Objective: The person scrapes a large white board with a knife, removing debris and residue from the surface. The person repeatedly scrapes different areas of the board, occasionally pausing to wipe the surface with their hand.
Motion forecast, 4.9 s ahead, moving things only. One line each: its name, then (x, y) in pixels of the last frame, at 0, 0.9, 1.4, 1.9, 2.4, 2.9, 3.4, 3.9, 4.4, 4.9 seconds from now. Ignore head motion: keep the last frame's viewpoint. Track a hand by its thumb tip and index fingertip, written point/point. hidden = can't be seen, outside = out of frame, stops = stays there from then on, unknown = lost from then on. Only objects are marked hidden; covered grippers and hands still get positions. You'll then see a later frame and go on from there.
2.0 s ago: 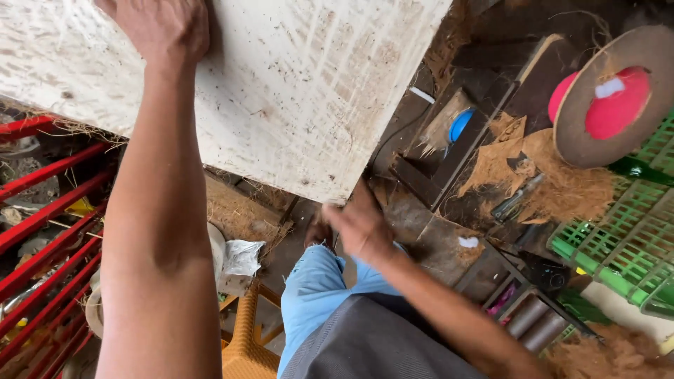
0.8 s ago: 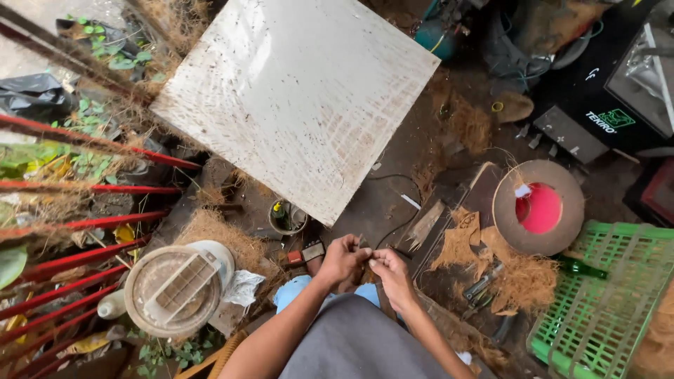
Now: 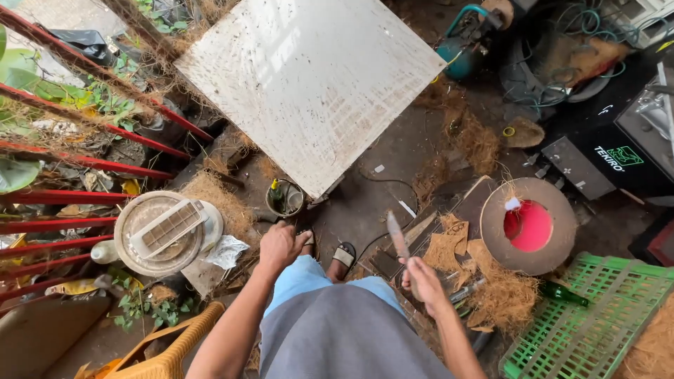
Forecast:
knife with wooden handle: (404, 255) hidden hidden hidden (350, 186) (423, 145) (425, 137) (417, 155) (395, 160) (366, 171)
left hand: (309, 230)/(293, 239) (311, 151)/(296, 131) (308, 157)/(297, 131) (311, 141)/(297, 130) (307, 139)/(297, 129) (312, 140)/(299, 129) (313, 150)/(299, 130) stops
right hand: (408, 263)/(397, 263) (355, 231)/(357, 224) (355, 211)/(362, 208) (359, 192)/(365, 184) (349, 199)/(353, 201) (414, 158)/(419, 167) (420, 155)/(425, 160) (414, 159)/(419, 165) (396, 170)/(400, 172) (369, 175)/(375, 179)

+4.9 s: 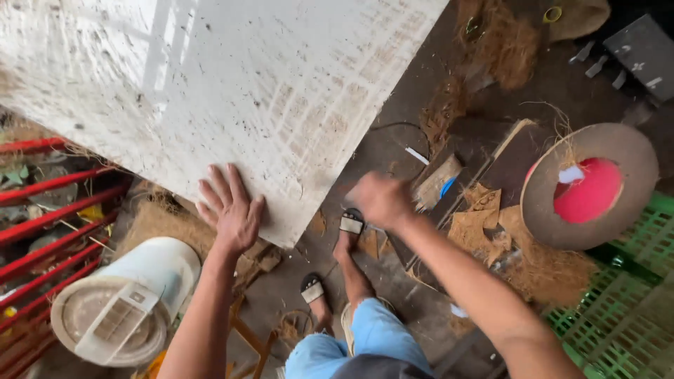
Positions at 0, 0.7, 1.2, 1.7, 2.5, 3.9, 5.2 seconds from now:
knife with wooden handle: (353, 196) (384, 80) (388, 163) (391, 218) hidden (348, 22) (306, 257)
left hand: (263, 204)/(231, 172) (256, 202)/(224, 171) (250, 198)/(225, 172) (249, 200)/(225, 174) (212, 204)/(203, 174) (136, 138)/(136, 81) (151, 136)/(131, 84)
right hand: (357, 202)/(367, 205) (393, 125)/(394, 90) (373, 173)/(377, 141) (397, 234)/(400, 227) (274, 149)/(255, 134) (348, 45)/(327, 12) (285, 256)/(251, 245)

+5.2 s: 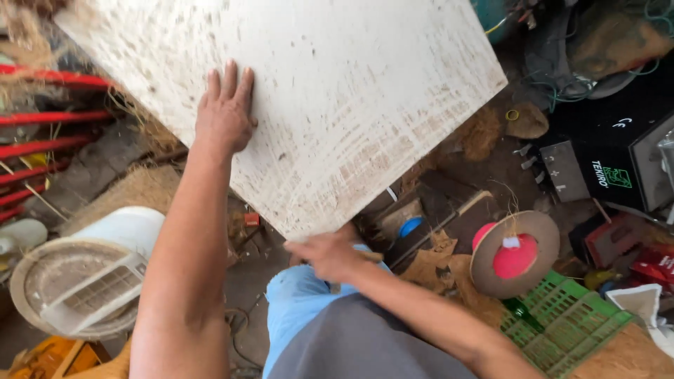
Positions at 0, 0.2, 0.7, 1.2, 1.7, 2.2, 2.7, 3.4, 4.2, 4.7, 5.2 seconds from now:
knife with wooden handle: (342, 254) (437, 111) (444, 116) (438, 124) (448, 134) (440, 137) (445, 132) (420, 179) (393, 230) (430, 279) (470, 268)
left hand: (249, 117)/(249, 67) (243, 114)/(252, 66) (253, 115)/(249, 67) (255, 117)/(250, 69) (254, 114)/(251, 68) (259, 114)/(255, 68) (255, 117)/(251, 71) (253, 118)/(250, 70) (337, 207)/(332, 165) (425, 172)/(435, 131) (233, 280)/(212, 288)
right hand: (321, 249)/(294, 233) (432, 128)/(427, 107) (441, 131)/(440, 110) (439, 135)/(436, 118) (447, 148)/(441, 126) (437, 161)/(431, 139) (434, 155)/(433, 135) (335, 214)/(339, 207) (390, 237)/(391, 212) (431, 266)/(438, 248) (467, 244)/(472, 227)

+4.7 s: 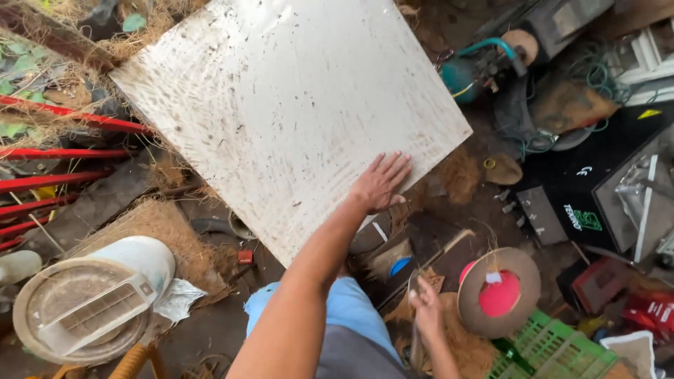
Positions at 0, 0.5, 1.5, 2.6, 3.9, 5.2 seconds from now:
knife with wooden handle: (414, 305) (450, 295) (493, 246) (348, 190) (256, 21) (226, 55)
left hand: (405, 203)/(413, 170) (230, 298)/(210, 306) (326, 247)/(296, 243) (338, 181)/(338, 187) (355, 190)/(290, 169) (345, 189)/(294, 165)
right hand: (414, 292)/(421, 277) (447, 272)/(451, 257) (486, 227)/(483, 213) (357, 187)/(343, 173) (262, 33)/(239, 20) (234, 56)/(211, 40)

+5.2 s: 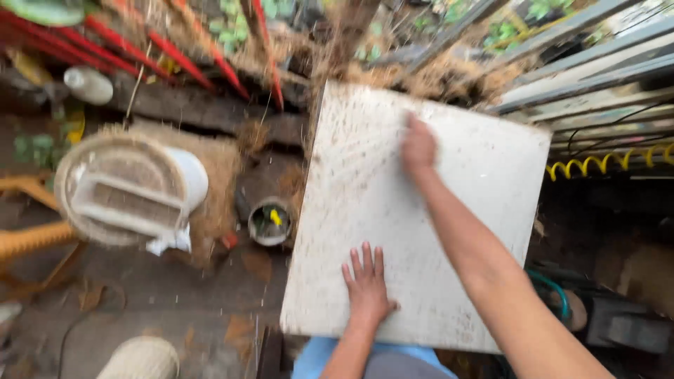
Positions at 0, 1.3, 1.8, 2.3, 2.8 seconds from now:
knife with wooden handle: (409, 126) (330, 148) (325, 145) (337, 126) (373, 109)
right hand: (413, 133)/(410, 109) (348, 148)/(337, 132) (343, 147)/(327, 133) (355, 126)/(343, 111) (390, 114)/(382, 97)

